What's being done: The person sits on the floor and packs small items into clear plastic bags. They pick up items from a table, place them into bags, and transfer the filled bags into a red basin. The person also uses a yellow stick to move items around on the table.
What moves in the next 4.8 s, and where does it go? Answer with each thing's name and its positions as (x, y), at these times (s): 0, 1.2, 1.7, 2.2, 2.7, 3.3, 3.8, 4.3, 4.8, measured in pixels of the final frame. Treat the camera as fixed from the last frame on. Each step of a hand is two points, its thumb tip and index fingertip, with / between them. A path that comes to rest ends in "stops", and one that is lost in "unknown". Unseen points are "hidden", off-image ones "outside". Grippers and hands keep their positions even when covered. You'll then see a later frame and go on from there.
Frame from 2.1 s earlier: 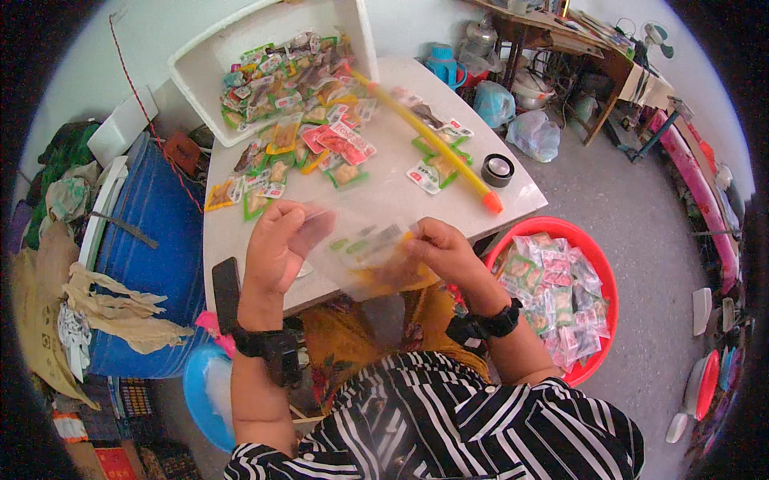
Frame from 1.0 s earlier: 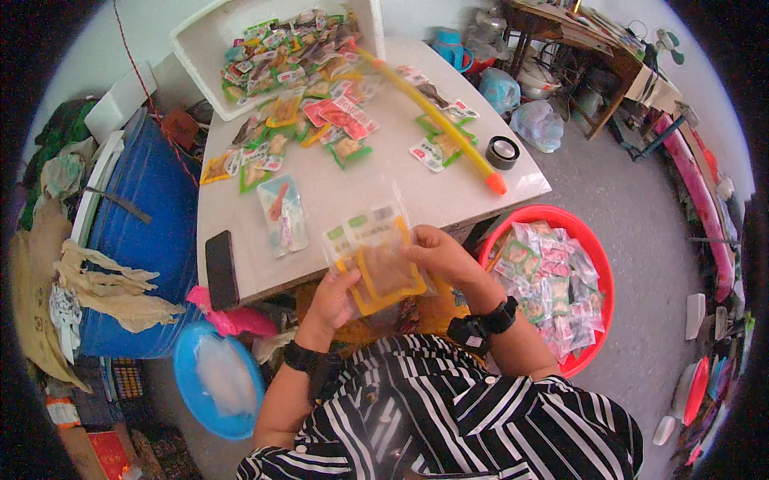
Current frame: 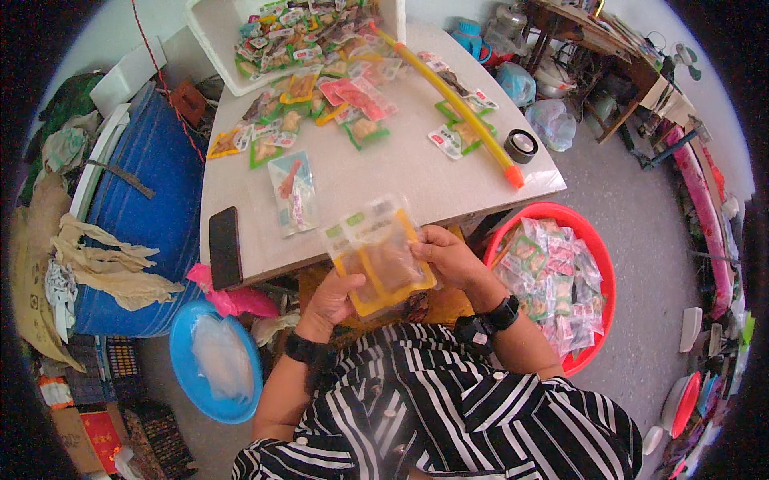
clear bag of yellow snack packets: (377, 258) (529, 249) (580, 316) (561, 337) hidden hidden hidden hidden hidden
beige paper tissue: (274, 326) (274, 326) (274, 326) (274, 326) (274, 326) (274, 326) (274, 326) (277, 331) (321, 289)
left hand: (361, 274)/(375, 248) (336, 294)/(338, 286) (332, 294)/(332, 286) (332, 293)/(332, 286) (344, 299)/(343, 293) (335, 311)/(336, 306) (304, 339)/(300, 331) (288, 332)/(290, 329) (345, 326)/(349, 318)
right hand: (412, 246)/(407, 247) (542, 264)/(538, 261) (579, 322)/(576, 323) (547, 351)/(549, 351) (512, 319)/(514, 321) (463, 263)/(461, 259) (450, 267)/(449, 263) (436, 273)/(435, 269) (353, 293)/(350, 290)

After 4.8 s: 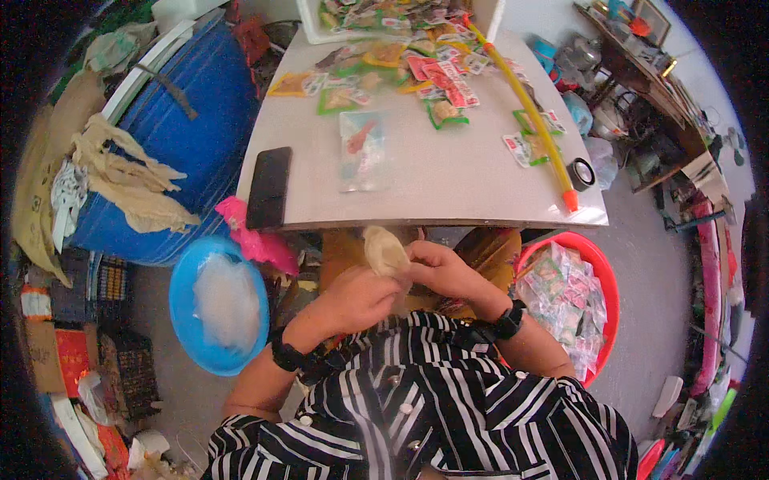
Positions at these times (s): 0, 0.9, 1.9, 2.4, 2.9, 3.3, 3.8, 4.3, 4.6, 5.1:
beige paper tissue: (387, 254) (436, 251) (570, 353) (643, 343) (644, 390) (638, 369) (475, 223) (477, 247) (503, 351) hidden
left hand: (388, 300)/(394, 292) (415, 253)/(418, 235) (509, 425)/(566, 387) (541, 479)/(607, 445) outside (561, 478)/(628, 447) (455, 225)/(461, 179) (437, 249)/(428, 238) (400, 337)/(418, 328) outside/(592, 470)
right hand: (404, 268)/(400, 264) (459, 233)/(450, 228) (433, 251)/(428, 249) (440, 250)/(437, 250) (442, 248)/(440, 249) (443, 250)/(439, 249) (438, 249)/(435, 250) (448, 249)/(441, 253) (441, 252)/(438, 257) (443, 254)/(440, 255)

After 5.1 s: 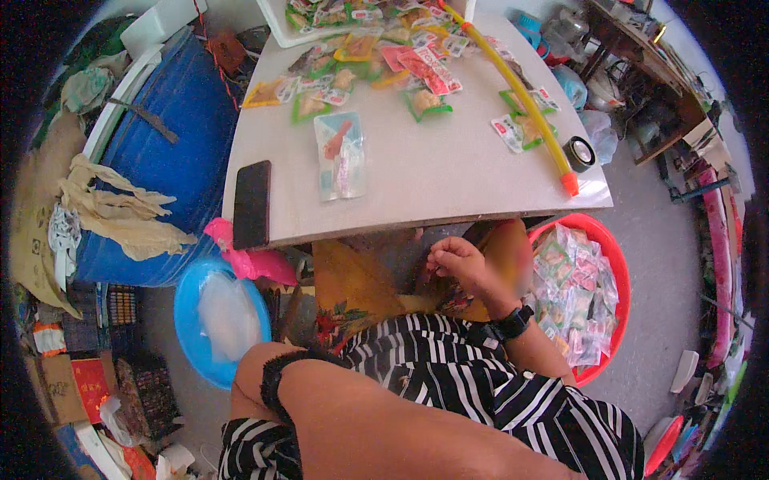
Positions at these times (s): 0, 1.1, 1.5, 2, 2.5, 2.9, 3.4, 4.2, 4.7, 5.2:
beige paper tissue: hidden hidden hidden hidden (300, 320) (299, 312) (294, 296) stops
left hand: outside outside outside outside (296, 301)/(294, 290) (289, 301)/(288, 290) (292, 301)/(283, 286) (295, 304)/(292, 291) (291, 300)/(285, 294) (344, 288)/(354, 271)
right hand: (436, 254)/(433, 255) (433, 255)/(431, 256) (434, 256)/(431, 255) (437, 253)/(435, 254) (443, 253)/(441, 253) (444, 254)/(442, 255) (448, 255)/(445, 258) (443, 261)/(444, 267) (447, 263)/(445, 266) (476, 191)/(472, 188)

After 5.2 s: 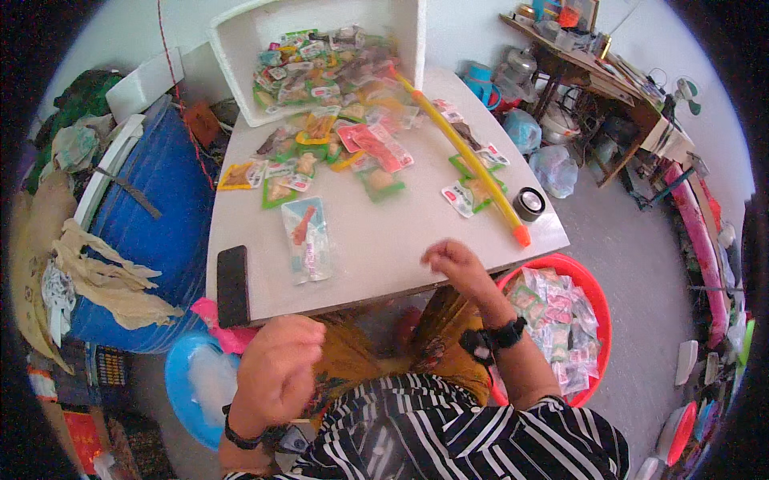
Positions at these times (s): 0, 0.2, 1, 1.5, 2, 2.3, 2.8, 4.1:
yellow stick with orange ends: (464, 148) (464, 148) (464, 148) (452, 141) (454, 157) (457, 155) (474, 150) (502, 237)
green snack packet with white label: (466, 197) (466, 197) (466, 197) (466, 197) (469, 208) (472, 206) (496, 205) (496, 205)
left hand: (314, 364)/(319, 353) (405, 477)/(418, 475) (601, 477)/(616, 445) (475, 419)/(495, 407) (351, 318)/(354, 308) (337, 334)/(338, 326) (328, 350)/(327, 344) (331, 347)/(329, 342)
right hand: (431, 261)/(429, 258) (446, 211)/(448, 200) (472, 147)/(479, 143) (469, 153)/(473, 155) (459, 171)/(465, 159) (466, 182)/(470, 171) (496, 201)/(501, 179) (506, 316)/(514, 290)

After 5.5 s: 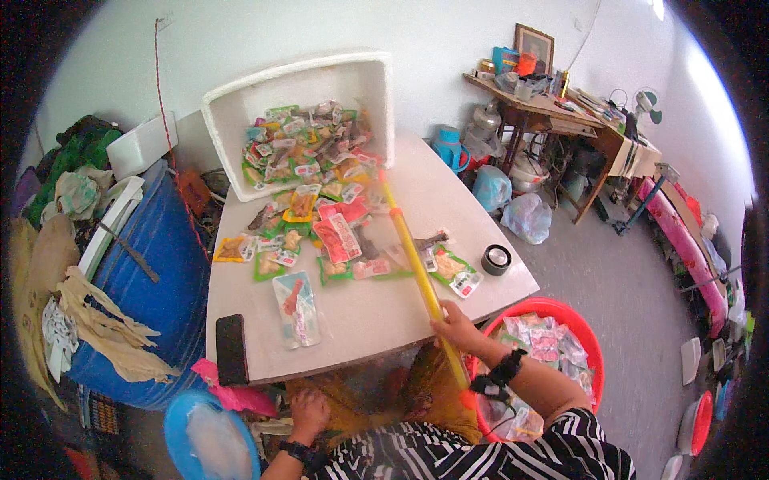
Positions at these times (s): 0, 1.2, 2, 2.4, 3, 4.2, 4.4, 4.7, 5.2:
yellow stick with orange ends: (424, 283) (326, 271) (385, 204) (392, 217) (397, 208) (382, 216) (387, 214) (403, 225) (372, 208)
left hand: (324, 403)/(321, 399) (339, 288)/(336, 279) (311, 323)/(302, 316) stops
right hand: (433, 321)/(438, 304) (402, 378)/(397, 355) (400, 225)/(400, 214) (430, 259)/(429, 245) (429, 253)/(431, 234) (398, 233)/(398, 223) (419, 247)/(421, 237) (457, 280)/(455, 261) (404, 245)/(403, 225)

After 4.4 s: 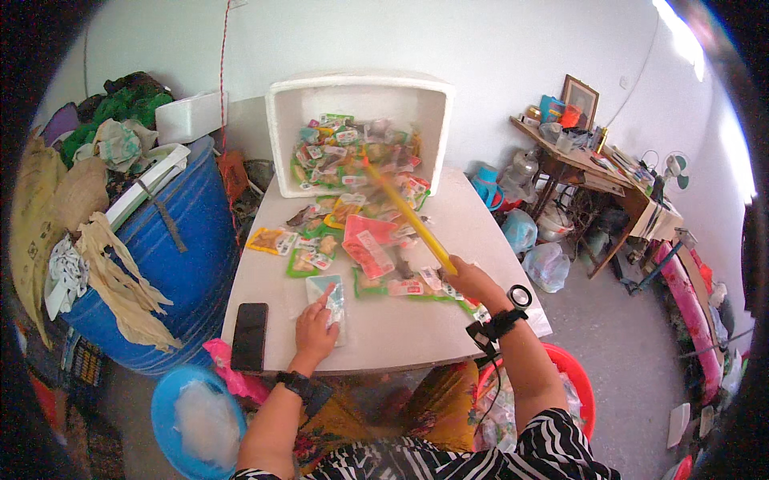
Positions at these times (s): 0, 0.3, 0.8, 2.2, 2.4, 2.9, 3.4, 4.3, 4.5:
yellow stick with orange ends: (427, 238) (440, 251) (416, 229) (397, 214) (370, 213) (383, 222) (396, 214) (381, 228) (390, 233)
right hand: (451, 274)/(453, 265) (481, 311)/(481, 292) (439, 270)/(440, 251) (409, 242)/(411, 230) (374, 227)/(376, 215) (394, 246)/(395, 237) (416, 247)/(418, 237) (402, 262)/(404, 250) (418, 268)/(420, 262)

